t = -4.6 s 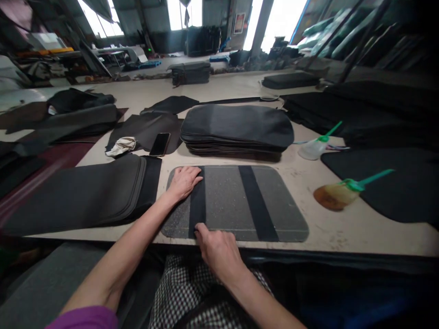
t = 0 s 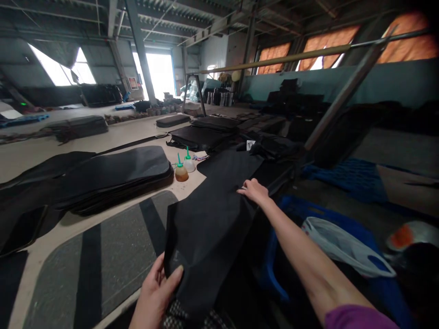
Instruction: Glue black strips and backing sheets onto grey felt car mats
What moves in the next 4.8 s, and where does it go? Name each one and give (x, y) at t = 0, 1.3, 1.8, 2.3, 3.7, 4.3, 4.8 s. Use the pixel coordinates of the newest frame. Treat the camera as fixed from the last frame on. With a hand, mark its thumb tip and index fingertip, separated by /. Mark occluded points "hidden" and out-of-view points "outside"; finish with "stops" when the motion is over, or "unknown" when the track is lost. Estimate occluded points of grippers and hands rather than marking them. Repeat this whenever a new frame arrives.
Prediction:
black printed backing sheet: (213, 224) (130, 255) (120, 262) (121, 261) (144, 240) (138, 247) (138, 250)
left hand: (181, 264)/(175, 248) (35, 302)/(30, 308) (35, 302)/(21, 310) (39, 303)/(24, 306) (35, 305)/(31, 303) (39, 303)/(51, 287) (81, 245)/(73, 232)
right hand: (238, 191)/(244, 188) (177, 212)/(181, 206) (183, 216)/(181, 211) (184, 217)/(182, 211) (180, 218)/(184, 210) (186, 215)/(177, 213) (154, 206)/(158, 191)

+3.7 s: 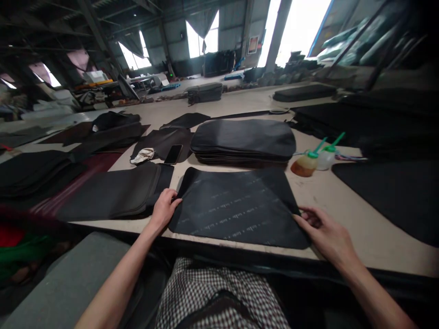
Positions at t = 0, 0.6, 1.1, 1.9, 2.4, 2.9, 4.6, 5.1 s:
black printed backing sheet: (237, 207) (230, 207) (228, 209) (227, 206) (228, 204) (228, 204) (244, 137) (244, 137)
left hand: (180, 199)/(179, 197) (181, 200)/(184, 195) (201, 182)/(196, 170) (212, 213)/(211, 195) (193, 178)/(188, 168) (193, 183)/(189, 176) (181, 134)/(176, 130) (148, 191)/(140, 184)
right hand: (296, 215)/(299, 209) (303, 217)/(286, 207) (264, 184)/(270, 172) (261, 217)/(266, 198) (272, 181)/(273, 177) (272, 182)/(273, 176) (298, 150)/(299, 146) unknown

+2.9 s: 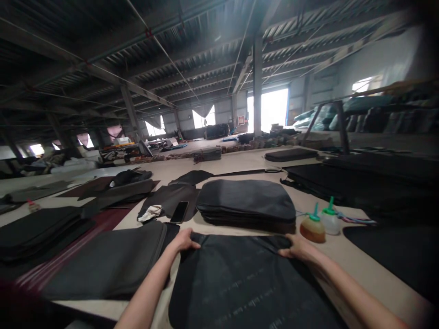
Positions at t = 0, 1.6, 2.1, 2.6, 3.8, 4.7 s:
black printed backing sheet: (240, 279) (241, 199) stops
black rounded mat panel: (106, 259) (106, 259) (112, 255) (103, 261) (263, 303) (249, 294)
left hand: (199, 247)/(194, 238) (188, 195)/(184, 191) (151, 257)/(143, 247) (132, 253)/(138, 242) (212, 282)/(212, 256) (241, 308)/(246, 277)
right hand: (283, 250)/(283, 241) (294, 216)/(294, 210) unknown

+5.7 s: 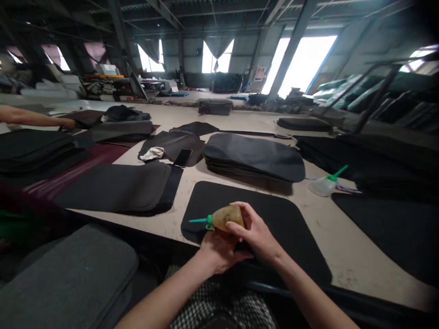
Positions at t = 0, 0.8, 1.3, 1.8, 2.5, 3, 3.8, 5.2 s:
plain grey felt mat: (69, 279) (69, 279) (69, 279) (69, 279) (69, 279) (69, 279) (69, 279) outside
amber glue bottle with green nozzle: (226, 218) (221, 197) (236, 187) (315, 210) (376, 289) (336, 307) (215, 229) (318, 215)
left hand: (253, 255)/(242, 226) (251, 252)/(244, 227) (251, 252)/(246, 226) (249, 252)/(249, 229) (248, 253)/(248, 231) (245, 244)/(245, 225) (160, 224)/(169, 204) (116, 287)/(112, 284)
right hand: (229, 224)/(230, 208) (212, 198)/(215, 186) (231, 187)/(236, 177) (320, 210)/(330, 202) (418, 305)/(425, 287) (379, 327)/(375, 309) (212, 235)/(219, 222) unknown

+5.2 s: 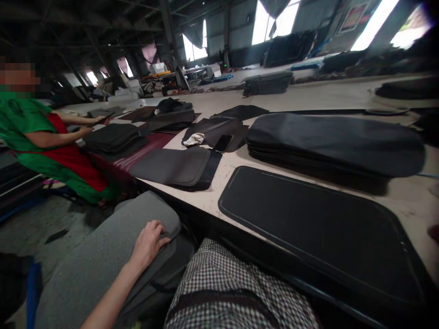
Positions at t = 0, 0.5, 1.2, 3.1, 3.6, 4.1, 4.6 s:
plain grey felt mat: (110, 260) (105, 261) (149, 228) (316, 203) (316, 214) (308, 216) (312, 215)
left hand: (168, 236)/(165, 234) (163, 232)/(163, 236) (186, 243)/(188, 246) unknown

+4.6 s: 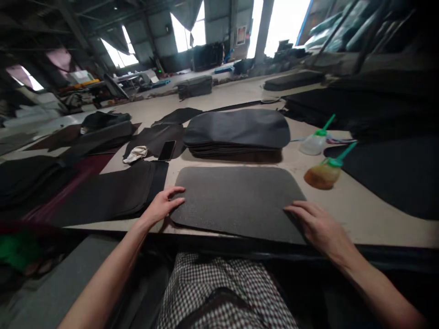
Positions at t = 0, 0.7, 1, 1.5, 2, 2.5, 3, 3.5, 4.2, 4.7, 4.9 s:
amber glue bottle with green nozzle: (323, 175) (323, 175) (323, 175) (323, 175) (323, 175) (323, 175) (323, 174) (359, 176) (247, 178) (204, 198) (202, 202)
left hand: (185, 199)/(185, 191) (184, 205)/(186, 197) (182, 204)/(183, 193) (232, 210)/(233, 186) (214, 193)/(212, 177) (210, 195)/(211, 180) (212, 196)/(210, 180) (216, 195)/(212, 179) (229, 210)/(224, 191) unknown
right hand: (302, 216)/(288, 207) (299, 219)/(285, 211) (292, 219)/(286, 212) (292, 216)/(287, 212) (306, 210)/(300, 211) (252, 212)/(256, 190) (321, 177)/(349, 168) (373, 169)/(362, 165) (251, 168)/(245, 173) (194, 207)/(197, 187) (190, 209)/(191, 192)

